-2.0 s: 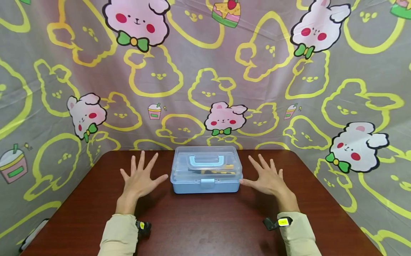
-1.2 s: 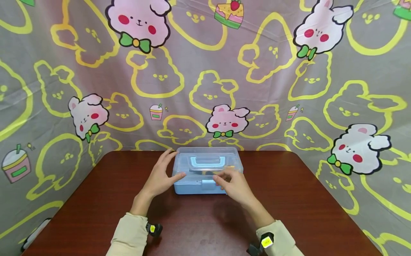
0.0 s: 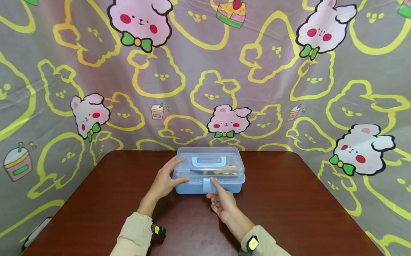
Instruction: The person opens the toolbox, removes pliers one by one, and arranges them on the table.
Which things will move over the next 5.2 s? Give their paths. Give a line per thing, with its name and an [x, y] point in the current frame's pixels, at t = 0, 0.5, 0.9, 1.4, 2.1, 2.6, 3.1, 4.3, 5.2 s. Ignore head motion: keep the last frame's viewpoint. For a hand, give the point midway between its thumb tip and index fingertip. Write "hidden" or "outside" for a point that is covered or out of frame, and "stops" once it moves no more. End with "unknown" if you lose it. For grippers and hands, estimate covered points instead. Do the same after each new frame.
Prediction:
blue toolbox with clear lid: [209, 173] [209, 173] [209, 173] [209, 173] [209, 173] [209, 177] [209, 181] stops
left hand: [187, 169] [187, 169] [187, 169] [181, 166] [180, 173] [179, 177] [178, 181] [174, 168] [175, 146]
right hand: [210, 185] [212, 185] [210, 188] [215, 193] [237, 175] [240, 180] [241, 183] [244, 172] [243, 150]

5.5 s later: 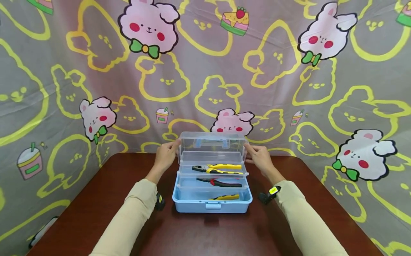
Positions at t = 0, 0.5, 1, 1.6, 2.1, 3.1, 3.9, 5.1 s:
yellow-handled pliers: [218, 169] [218, 169] [218, 169] [218, 169] [218, 169] [218, 169] [213, 147] [218, 150]
left hand: [180, 146] [180, 149] [182, 155] [183, 159] [178, 159] [179, 173] [185, 186] [186, 186]
right hand: [243, 146] [241, 149] [237, 154] [236, 160] [239, 161] [239, 147] [220, 153] [222, 150]

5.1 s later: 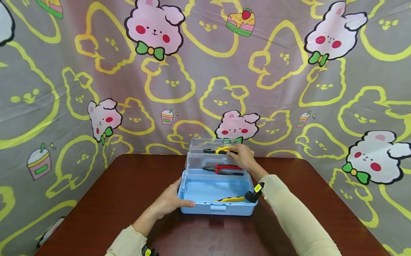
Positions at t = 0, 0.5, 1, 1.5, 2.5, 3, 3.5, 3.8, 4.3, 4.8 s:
yellow-handled pliers: [225, 151] [234, 151] [245, 151] [258, 153] [277, 165] [282, 173] stops
right hand: [227, 152] [236, 153] [248, 154] [261, 155] [279, 167] [285, 175] [285, 178] [286, 178] [286, 175] [278, 169]

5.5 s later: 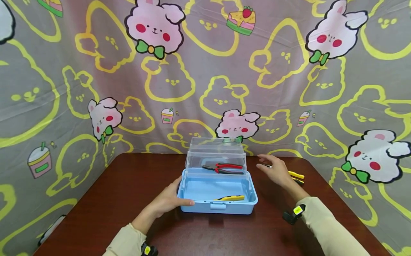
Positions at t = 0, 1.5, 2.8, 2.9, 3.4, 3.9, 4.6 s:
red-handled pliers: [223, 169] [222, 168] [224, 165] [225, 164] [230, 165] [239, 165] [259, 167]
right hand: [258, 161] [226, 169] [228, 165] [229, 165] [234, 165] [244, 166] [264, 168]

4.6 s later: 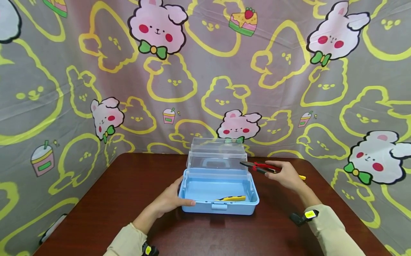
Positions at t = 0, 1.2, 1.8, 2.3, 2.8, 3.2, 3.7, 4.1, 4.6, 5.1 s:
red-handled pliers: [260, 167] [285, 179] [284, 184] [285, 191] stops
right hand: [265, 169] [286, 183] [285, 186] [285, 189] [284, 188] [282, 183] [278, 179] [264, 176] [253, 176] [240, 178]

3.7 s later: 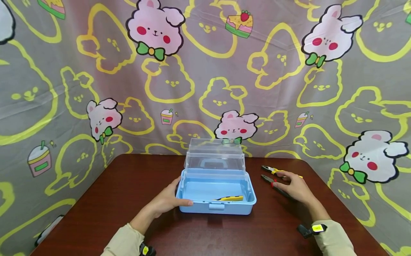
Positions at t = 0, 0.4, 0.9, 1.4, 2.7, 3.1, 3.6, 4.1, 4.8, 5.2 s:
yellow-handled pliers: [227, 198] [227, 198] [227, 198] [227, 198] [227, 198] [227, 198] [225, 199] [223, 196] [219, 194] [219, 191]
right hand: [275, 179] [261, 176] [250, 176] [238, 178] [220, 191] [220, 196] [224, 198] [224, 198] [221, 195] [221, 193]

